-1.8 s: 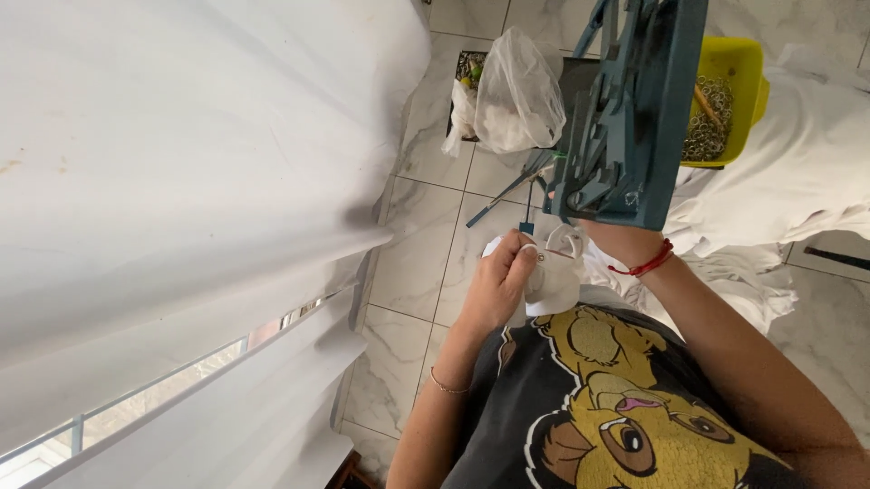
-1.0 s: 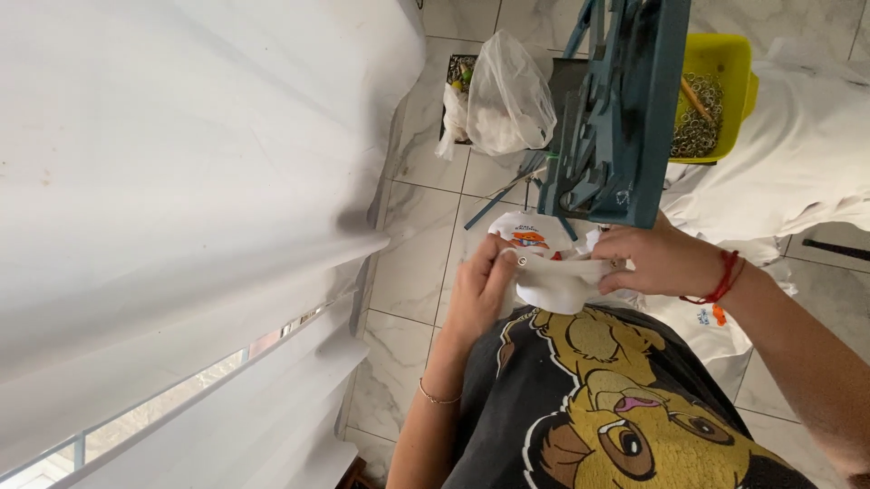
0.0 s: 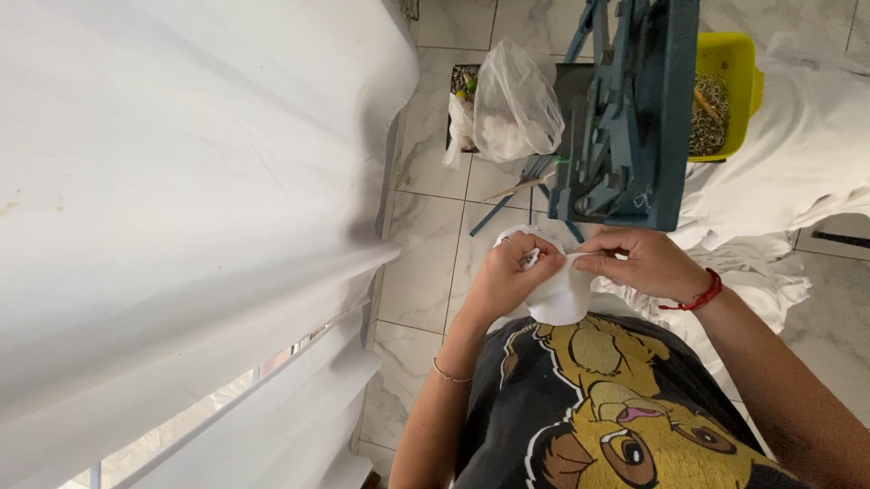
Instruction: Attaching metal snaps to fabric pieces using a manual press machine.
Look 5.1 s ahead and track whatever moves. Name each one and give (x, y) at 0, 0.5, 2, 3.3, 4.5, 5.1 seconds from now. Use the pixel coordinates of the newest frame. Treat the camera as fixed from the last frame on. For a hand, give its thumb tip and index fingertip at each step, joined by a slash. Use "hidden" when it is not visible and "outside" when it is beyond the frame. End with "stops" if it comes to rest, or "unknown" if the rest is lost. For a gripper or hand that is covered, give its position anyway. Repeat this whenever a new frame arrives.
white baby garment with orange print: (557, 283) (547, 253) (558, 253) (619, 308) (599, 297) (602, 289)
left hand: (561, 257)/(559, 251) (554, 232)/(555, 224) (561, 237)/(557, 231) (618, 300)/(612, 305) (594, 296)/(595, 288) (602, 285)/(602, 277)
right hand: (575, 263)/(578, 262) (581, 224)/(585, 208) (583, 234)/(582, 235) (674, 165)/(664, 191) (594, 195)/(583, 167) (594, 186)/(569, 184)

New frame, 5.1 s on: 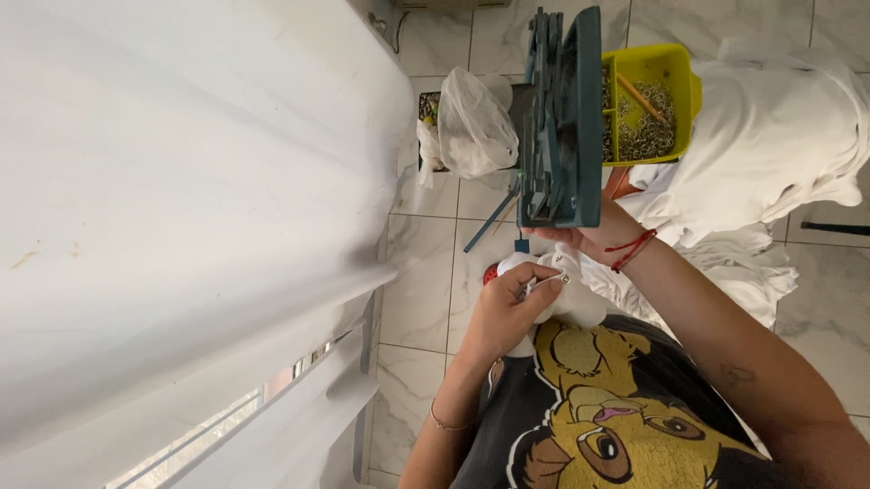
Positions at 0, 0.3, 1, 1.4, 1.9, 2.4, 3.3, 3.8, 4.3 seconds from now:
white baby garment with orange print: (560, 288) (558, 286) (535, 293) (531, 295) (517, 286) (521, 306) (539, 293) (537, 293) (532, 249)
left hand: (558, 284)/(561, 277) (552, 280)/(555, 282) (547, 299)/(539, 281) (546, 303)/(534, 281) (520, 319)/(497, 312) (502, 335)/(496, 322) (507, 331)/(491, 308) (524, 289)/(526, 285) (518, 223)/(519, 224)
right hand: (556, 193)/(535, 193) (631, 124)/(625, 122) (592, 174)/(594, 178) (551, 206)/(557, 208) (546, 312)/(542, 302) (553, 320)/(552, 313) (584, 292)/(573, 280) (551, 288)/(547, 276) (523, 213)/(539, 210)

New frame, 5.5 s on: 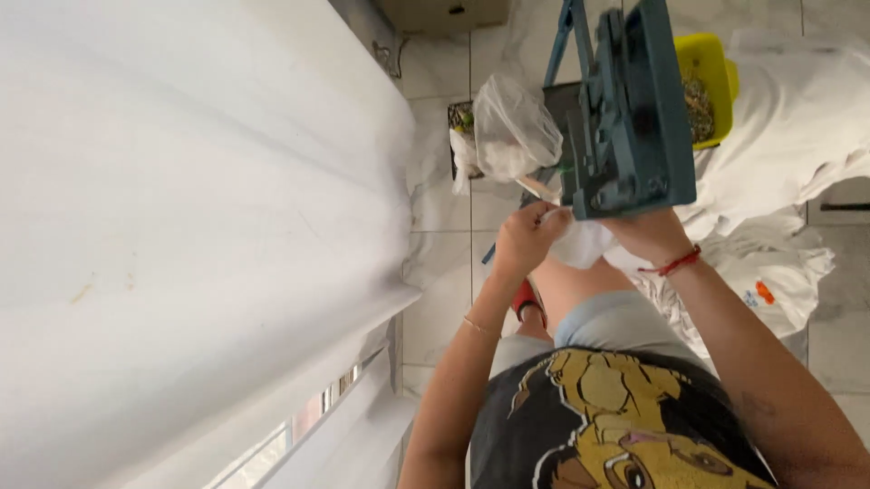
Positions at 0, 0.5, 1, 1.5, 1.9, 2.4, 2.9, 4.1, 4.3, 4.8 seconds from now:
white baby garment with orange print: (578, 240) (607, 285) (671, 290) (663, 268) (623, 262) (622, 272) (628, 280) (617, 293) (618, 293) (624, 300)
green thread snips: hidden hidden hidden hidden hidden (736, 188) (720, 317) (697, 334) (698, 337) (709, 349)
left hand: (563, 215)/(558, 222) (577, 274)/(582, 273) (664, 290)/(658, 291) (678, 296)/(658, 302) (650, 297)/(648, 300) (648, 302)/(636, 302) (653, 308)/(645, 306) (657, 325)/(646, 321) (658, 328)/(656, 330) (678, 341)/(668, 343)
right hand: (582, 209)/(591, 193) (635, 294)/(619, 263) (700, 304)/(678, 270) (652, 166)/(651, 161) (606, 113)/(600, 105) (774, 194)/(780, 204) (710, 331)/(698, 341) (703, 343)/(710, 367) (712, 348)/(694, 367) (714, 354)/(730, 384)

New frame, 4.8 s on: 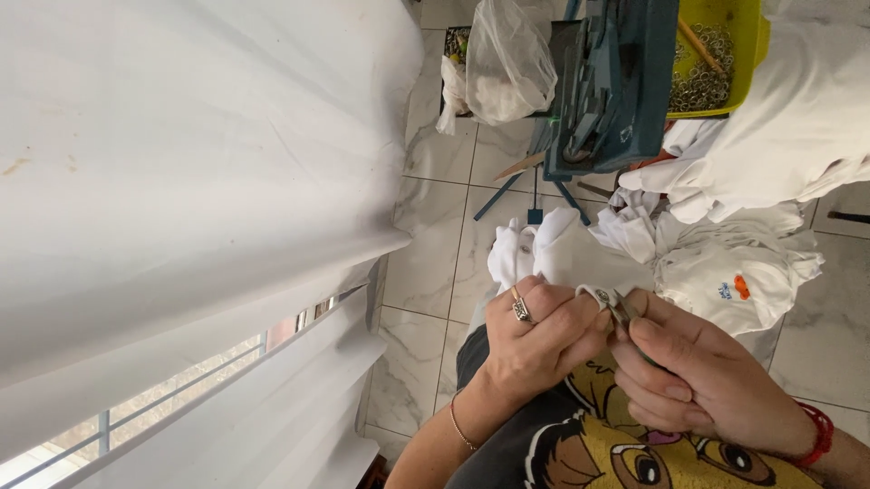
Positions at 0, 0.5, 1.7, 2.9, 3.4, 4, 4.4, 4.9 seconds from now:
white baby garment with orange print: (560, 258) (567, 266) (589, 257) (587, 251) (590, 245) (586, 243) (589, 247) (585, 254)
left hand: (602, 307)/(592, 308) (611, 321)/(599, 324) (601, 329)/(601, 329) (599, 307)/(598, 306) (605, 304)/(598, 299) (613, 313)/(604, 314) (609, 319)/(605, 319) (612, 332)/(611, 332)
right hand: (634, 325)/(641, 355) (643, 338)/(641, 364) (641, 332)/(627, 349) (635, 327)/(623, 349) (636, 314)/(621, 335) (640, 320)/(630, 338) (637, 321)/(620, 344) (642, 338)/(631, 352)

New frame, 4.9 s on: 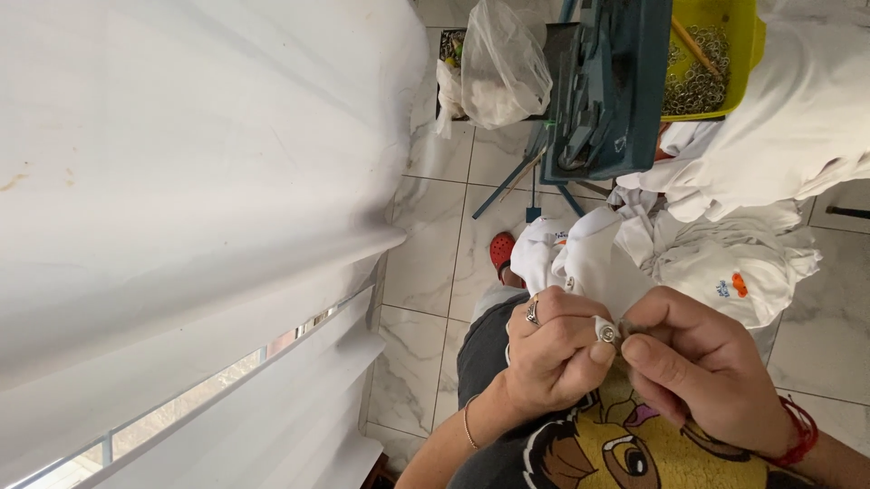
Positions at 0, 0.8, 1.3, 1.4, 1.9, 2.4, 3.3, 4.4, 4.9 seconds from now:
white baby garment with orange print: (578, 261) (572, 267) (585, 269) (585, 270) (580, 269) (574, 274) (588, 278) stops
green thread snips: (636, 331) (664, 342) (670, 332) (693, 322) (664, 335) (662, 339) (648, 331) (678, 349) (668, 338)
left hand: (605, 340)/(605, 338) (599, 339)/(595, 335) (590, 331)/(591, 326) (596, 324)/(594, 324) (595, 310)/(595, 325) (591, 313)/(591, 330) (586, 338)/(590, 339) (595, 328)/(603, 335) (599, 330)/(600, 334)
right hand: (635, 345)/(625, 358) (627, 345)/(629, 353) (652, 346)/(644, 338) (674, 332)/(665, 308) (627, 322)/(609, 300) (618, 325)/(603, 303) (646, 344)/(623, 319) (652, 354)/(638, 334) (649, 346)/(637, 326)

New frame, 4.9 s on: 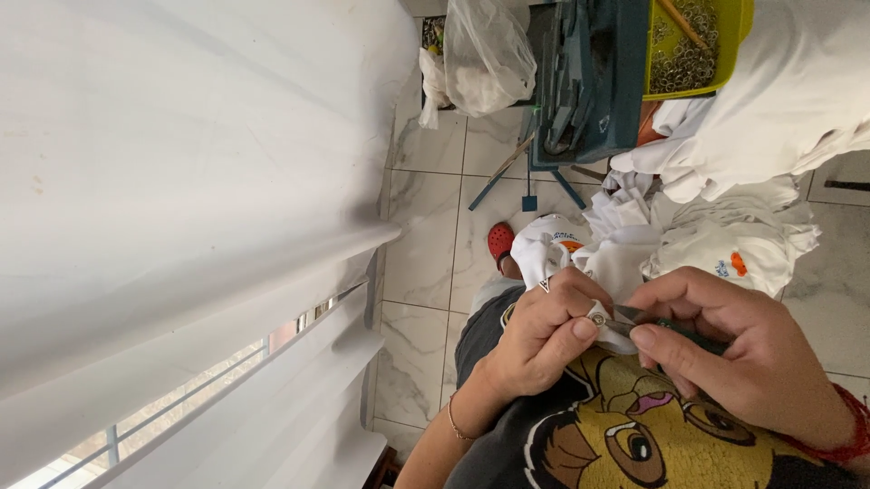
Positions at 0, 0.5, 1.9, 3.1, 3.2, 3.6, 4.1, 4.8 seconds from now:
white baby garment with orange print: (578, 265) (577, 263) (559, 260) stops
green thread snips: (659, 326) (665, 327) (656, 317) (660, 347) (663, 347) (672, 355) (663, 316) (645, 314)
left hand: (587, 322)/(590, 325) (591, 322)/(592, 327) (606, 311)/(602, 312) (601, 318)/(605, 330) (600, 319)/(601, 330) (602, 321)/(606, 332) (602, 313)/(588, 319) (595, 306)/(600, 312)
right hand: (641, 335)/(628, 315) (634, 333)/(621, 309) (628, 325)/(624, 309) (626, 327)/(628, 332) (627, 327)/(630, 330) (628, 327)/(594, 313) (613, 328)/(597, 306) (631, 312)/(601, 312)

